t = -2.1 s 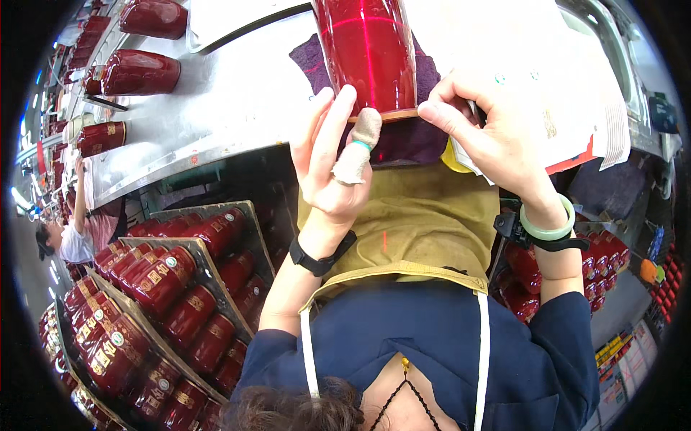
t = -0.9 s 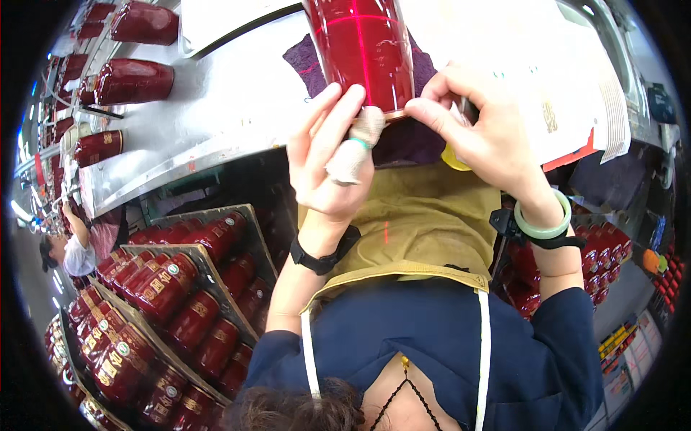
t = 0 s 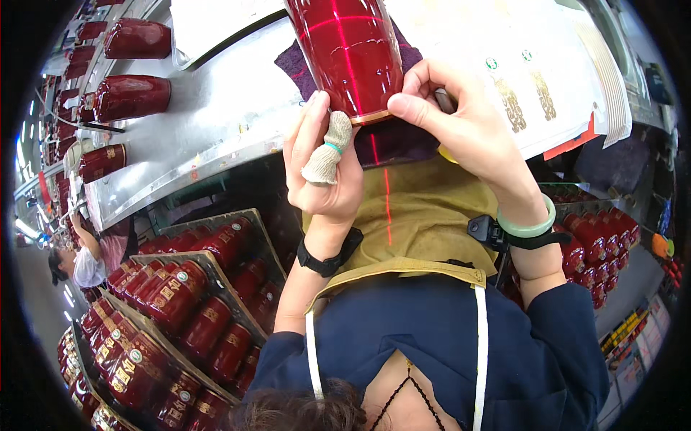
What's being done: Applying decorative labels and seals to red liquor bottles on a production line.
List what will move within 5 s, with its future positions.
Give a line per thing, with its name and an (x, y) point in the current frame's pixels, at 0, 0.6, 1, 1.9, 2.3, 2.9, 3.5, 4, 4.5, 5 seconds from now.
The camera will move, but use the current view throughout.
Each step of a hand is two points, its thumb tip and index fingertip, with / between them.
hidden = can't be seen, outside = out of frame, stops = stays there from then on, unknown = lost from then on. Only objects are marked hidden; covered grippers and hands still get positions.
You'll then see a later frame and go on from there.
red liquor bottle with gold characters: (348, 54) (349, 53) (340, 24) (340, 23) (339, 41) stops
dark green plastic scraper: (444, 101) (452, 94) (402, 135) (409, 130) (416, 125) (432, 113) (557, 43) hidden hidden hidden
left hand: (346, 118)/(324, 100) (407, 108)/(358, 83) (370, 110)/(361, 63) (367, 109)/(373, 67) (351, 120)/(326, 73) (348, 117)/(322, 80) (370, 118)/(309, 59) (384, 115)/(306, 62) (390, 114)/(305, 60) (392, 111)/(309, 55)
right hand: (384, 106)/(405, 104) (464, 68)/(448, 46) (400, 107)/(397, 92) (412, 99)/(409, 87) (415, 96)/(414, 85) (431, 89)/(430, 80) (546, 3)/(532, 1) outside outside outside

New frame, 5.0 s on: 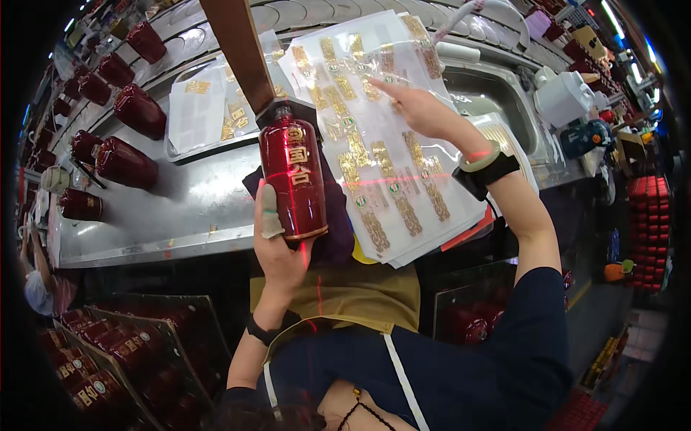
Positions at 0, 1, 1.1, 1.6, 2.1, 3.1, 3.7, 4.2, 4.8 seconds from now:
dark green plastic scraper: hidden hidden hidden (446, 159) (355, 202) (363, 200) stops
gold band decal with green emblem: (366, 78) (448, 126) (450, 122) (390, 180) (286, 204) (298, 201) stops
left hand: (321, 227)/(269, 185) (320, 225)/(269, 183) (318, 224)/(266, 183) (308, 233)/(271, 182) (260, 201)/(288, 164) (275, 202)/(264, 182) (273, 203)/(262, 176) (273, 202)/(263, 182) (273, 201)/(260, 176)
right hand: (408, 113)/(379, 93) (454, 112)/(463, 111) (460, 108)/(471, 105) (421, 149)/(427, 161) (303, 171)/(306, 181) (330, 194)/(331, 196) stops

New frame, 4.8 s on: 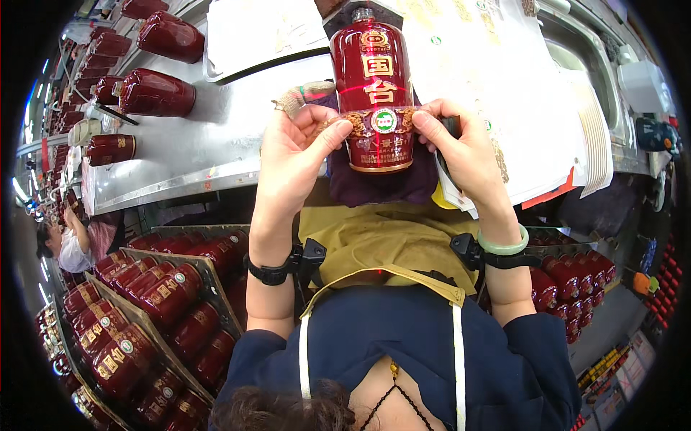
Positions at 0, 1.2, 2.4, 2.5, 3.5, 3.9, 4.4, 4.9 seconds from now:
dark green plastic scraper: (450, 129) (454, 112) (407, 122) (407, 126) (466, 129) (443, 113) (442, 113) (452, 113)
left hand: (344, 123)/(327, 92) (343, 120)/(331, 92) (356, 126)/(330, 80) (352, 124)/(330, 80) (393, 161)/(330, 91) (335, 113)/(328, 80) (338, 116)/(331, 82) (402, 178)/(344, 114)
right hand: (413, 116)/(409, 120) (457, 97)/(448, 79) (415, 175)/(398, 162) (411, 187)/(394, 174) (423, 123)/(435, 87) (388, 109)/(417, 72) (386, 112)/(418, 73) (403, 106)/(420, 75)

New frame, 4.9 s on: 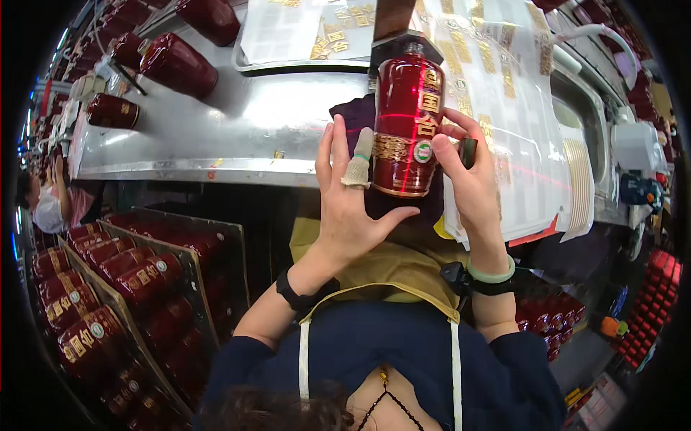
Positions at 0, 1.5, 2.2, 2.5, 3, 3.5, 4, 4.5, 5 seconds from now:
dark green plastic scraper: (468, 152) (456, 157) (449, 148) (432, 157) (469, 151) (455, 168) (445, 193) (464, 176) (449, 161)
gold band decal with green emblem: (412, 151) (398, 151) (393, 149) (386, 149) (402, 150) (405, 149) (407, 150) (426, 152) (400, 150)
left hand: (412, 203)/(373, 133) (388, 185)/(379, 130) (383, 180)/(362, 111) (395, 179)/(362, 107) (406, 189)/(376, 110) (379, 152)/(366, 100) (395, 158)/(364, 101) (410, 161)/(404, 108) (381, 151)/(370, 102)
right hand: (428, 138)/(444, 112) (419, 147)/(431, 128) (453, 141)/(459, 128) (446, 145)/(452, 131) (483, 136)/(481, 121) (448, 154)/(446, 143) (395, 210)/(437, 169) (435, 166)/(445, 169) (419, 149)/(429, 155)

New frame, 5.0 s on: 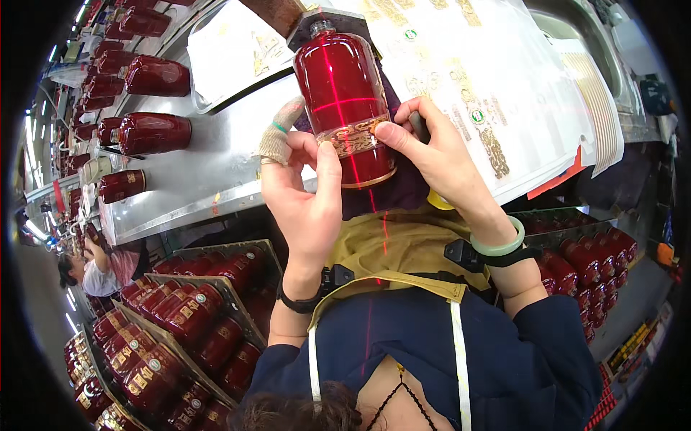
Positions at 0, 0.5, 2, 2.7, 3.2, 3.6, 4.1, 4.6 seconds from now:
dark green plastic scraper: (419, 127) (420, 127) (378, 138) (426, 49) (447, 79) (362, 124) (353, 167) (339, 182)
gold band decal with green emblem: (354, 137) (358, 138) hidden (360, 131) (372, 124) (352, 130) (363, 127) (373, 126)
left hand: (331, 148)/(300, 105) (352, 134)/(305, 98) (373, 171)/(315, 115) (368, 175)/(307, 121) (365, 173)/(355, 135) (362, 164)/(316, 113) (369, 165)/(313, 115) (361, 166)/(315, 122)
right hand: (375, 128)/(399, 127) (371, 134)/(398, 127) (376, 124)/(382, 102) (418, 56)/(415, 39) (451, 74)/(458, 49) (395, 144)/(376, 136) (392, 182)/(368, 172) (370, 174)/(355, 167)

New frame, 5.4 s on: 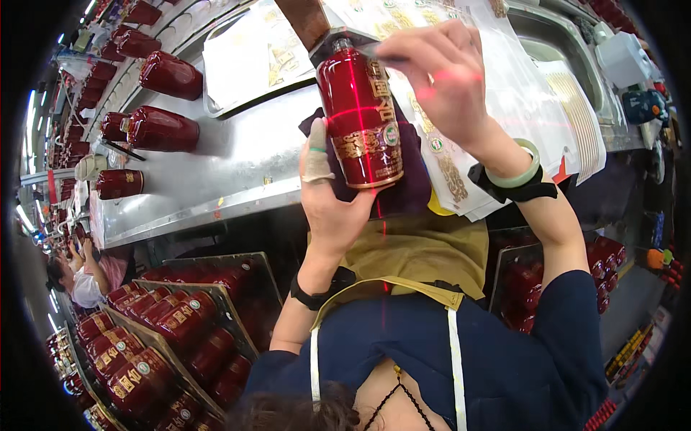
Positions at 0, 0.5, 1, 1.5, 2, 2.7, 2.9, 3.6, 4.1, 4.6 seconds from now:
dark green plastic scraper: (376, 54) (399, 72) (422, 93) (443, 113) (437, 135) (442, 136) (436, 133) (436, 104) (378, 116) (364, 135)
gold band decal with green emblem: (376, 139) (368, 146) (373, 144) (372, 138) (371, 140) (368, 139) (381, 137) (376, 138) (365, 140) (347, 143)
left hand: (375, 174)/(322, 121) (366, 185)/(324, 129) (368, 182)/(329, 128) (362, 180)/(351, 151) (371, 188)/(356, 156) (371, 186)/(348, 154) (383, 176)/(358, 134) (377, 177)/(361, 125) (382, 173)/(342, 130) (377, 175)/(331, 130)
right hand: (387, 87)/(381, 78) (373, 161)/(359, 154) (386, 197)/(368, 201) (446, 97)/(450, 71) (439, 119)/(444, 111) (450, 118)/(450, 106) (445, 120)/(445, 102) (444, 96)/(449, 66) (413, 133)/(397, 121) (391, 141)/(380, 133)

